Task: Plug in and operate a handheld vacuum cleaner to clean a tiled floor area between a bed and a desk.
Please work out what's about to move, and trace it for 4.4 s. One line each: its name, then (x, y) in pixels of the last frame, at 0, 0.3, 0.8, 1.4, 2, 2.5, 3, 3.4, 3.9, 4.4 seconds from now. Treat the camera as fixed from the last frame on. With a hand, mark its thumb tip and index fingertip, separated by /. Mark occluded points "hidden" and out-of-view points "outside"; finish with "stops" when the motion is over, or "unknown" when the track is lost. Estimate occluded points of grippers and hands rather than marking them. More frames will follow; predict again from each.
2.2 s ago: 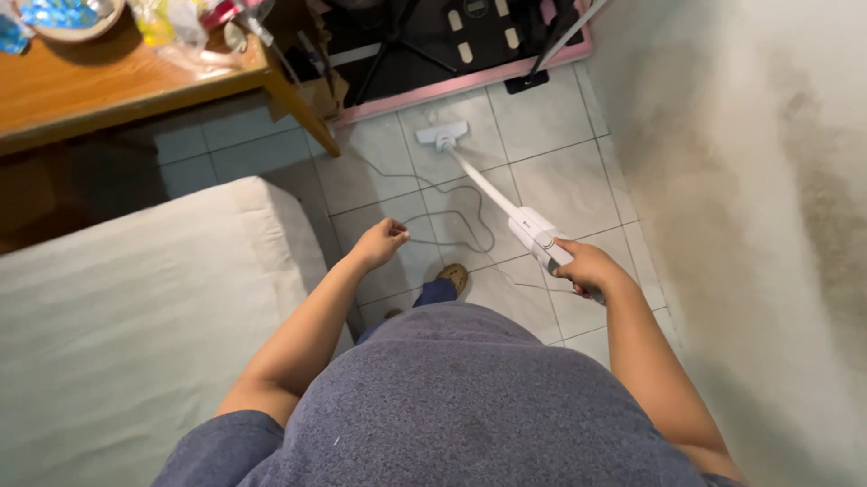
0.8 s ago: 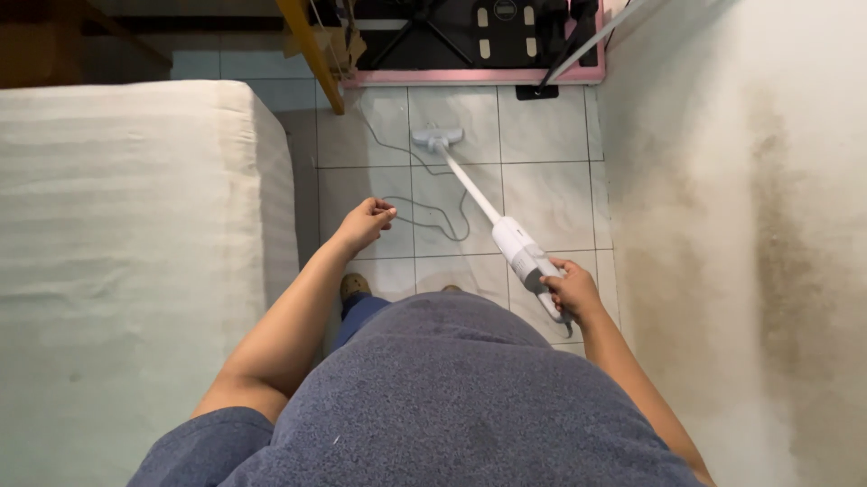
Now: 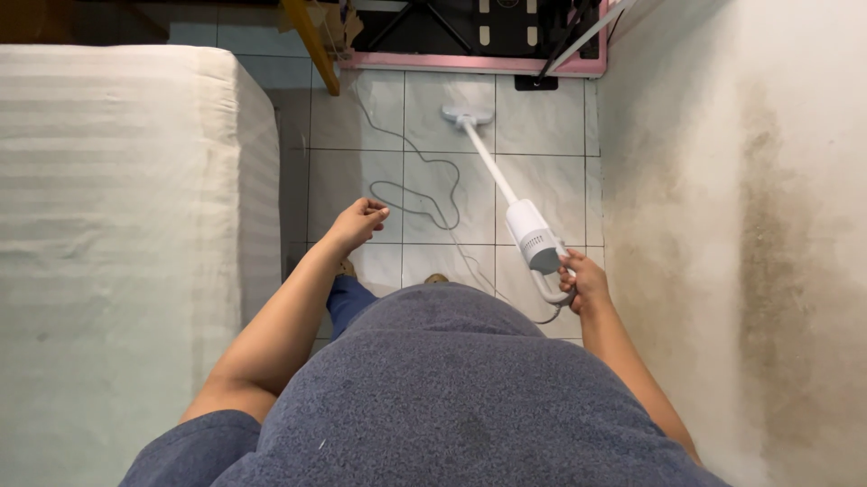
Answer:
white stick vacuum cleaner: (523, 219) (533, 224) (509, 204) (501, 240) (440, 265) (455, 264) (393, 285) (437, 234) (404, 300) (481, 375)
left hand: (387, 209)/(384, 209) (401, 208)/(400, 209) (397, 221)/(395, 222) (347, 210)/(352, 209) (285, 221)/(292, 221) (289, 212)/(297, 212) (275, 223)/(284, 223) (246, 243)/(258, 241) (291, 264)/(298, 263) (341, 305)/(348, 303)
right hand: (560, 256)/(563, 246) (553, 260)/(564, 243) (520, 246)/(530, 222) (554, 279)/(550, 255) (477, 303)/(494, 285) (472, 323)/(489, 301) (414, 334)/(430, 323) (441, 264)/(450, 259) (432, 344)/(444, 321) (510, 431)/(523, 406)

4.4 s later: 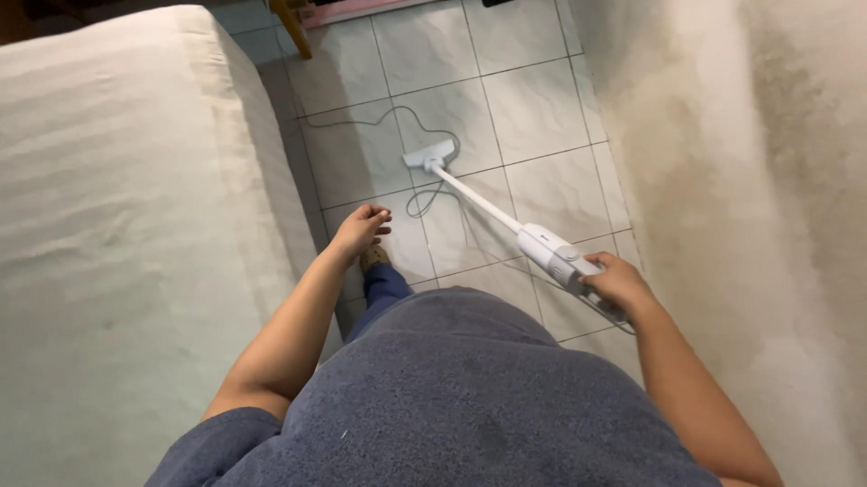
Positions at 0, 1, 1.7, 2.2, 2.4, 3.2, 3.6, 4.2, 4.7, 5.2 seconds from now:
white stick vacuum cleaner: (535, 242) (583, 267) (588, 227) (591, 253) (609, 221) (631, 48) (648, 86) (667, 338) (680, 466) outside
left hand: (384, 213)/(389, 213) (447, 233)/(451, 232) (415, 195)/(421, 197) (436, 137)/(443, 142) (458, 145)/(464, 149) (489, 150)/(493, 152) (520, 148)/(522, 149) (527, 246)/(531, 250) (630, 387)/(634, 384) outside
right hand: (578, 280)/(583, 259) (630, 303)/(641, 282) (621, 291)/(633, 276) (595, 296)/(606, 290) (617, 262)/(630, 255) (639, 66)/(644, 58) (663, 115)/(666, 106) (682, 391)/(694, 385) outside outside

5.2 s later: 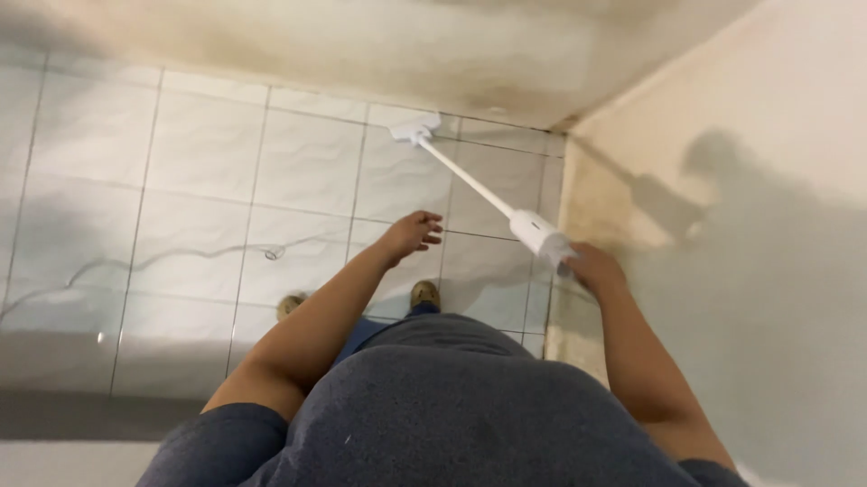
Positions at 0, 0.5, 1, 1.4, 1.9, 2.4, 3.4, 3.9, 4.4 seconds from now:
white stick vacuum cleaner: (527, 227) (542, 224) (507, 236) (464, 249) (447, 234) (461, 277) (632, 266) (526, 234) (558, 186)
left hand: (431, 221)/(438, 219) (446, 239)/(452, 236) (416, 243)/(420, 237) (401, 255)/(405, 263) (372, 277)/(379, 277) (422, 377)/(427, 369) (532, 374)/(537, 358) (502, 344)/(503, 331) (512, 284)/(512, 272)
right hand: (565, 259)/(568, 246) (561, 254)/(573, 247) (547, 271)/(553, 246) (523, 273)/(512, 244) (504, 243)/(489, 220) (517, 257)/(489, 244) (712, 257)/(694, 236) (562, 246)/(556, 224) (616, 171)/(589, 152)

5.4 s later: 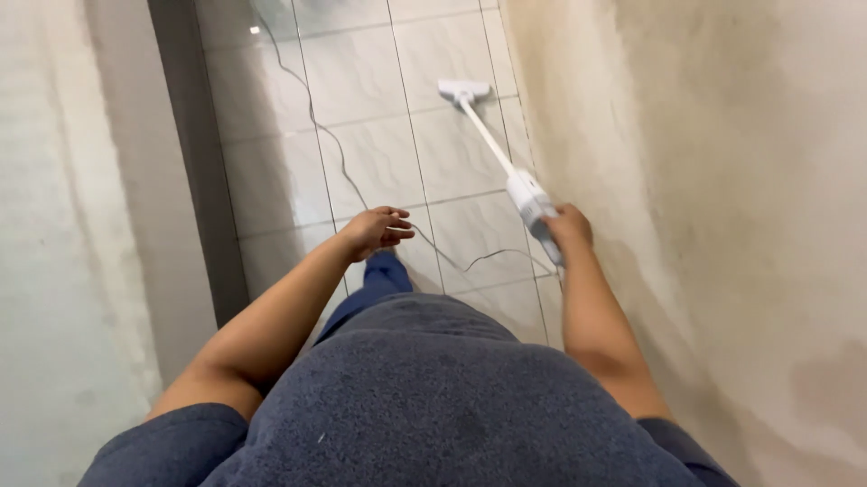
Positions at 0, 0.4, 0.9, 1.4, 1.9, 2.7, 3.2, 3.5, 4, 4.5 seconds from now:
white stick vacuum cleaner: (524, 191) (578, 278) (536, 197) (456, 121) (403, 115) (366, 40) outside outside (371, 89) (369, 128)
left hand: (395, 216)/(407, 215) (412, 152)/(426, 159) (411, 146)/(426, 153) (332, 131)/(348, 131) (364, 150)/(377, 143) (307, 93)/(322, 88) (238, 59)/(257, 62) (267, 51)/(286, 52) (308, 82)/(321, 75) (318, 90)/(335, 85)
right hand: (540, 216)/(556, 209) (624, 317)/(630, 312) (556, 228)/(571, 213) (467, 147)/(477, 128) (416, 136)/(410, 114) (383, 56)/(373, 37) outside outside (390, 81)/(388, 81) (386, 102)/(377, 107)

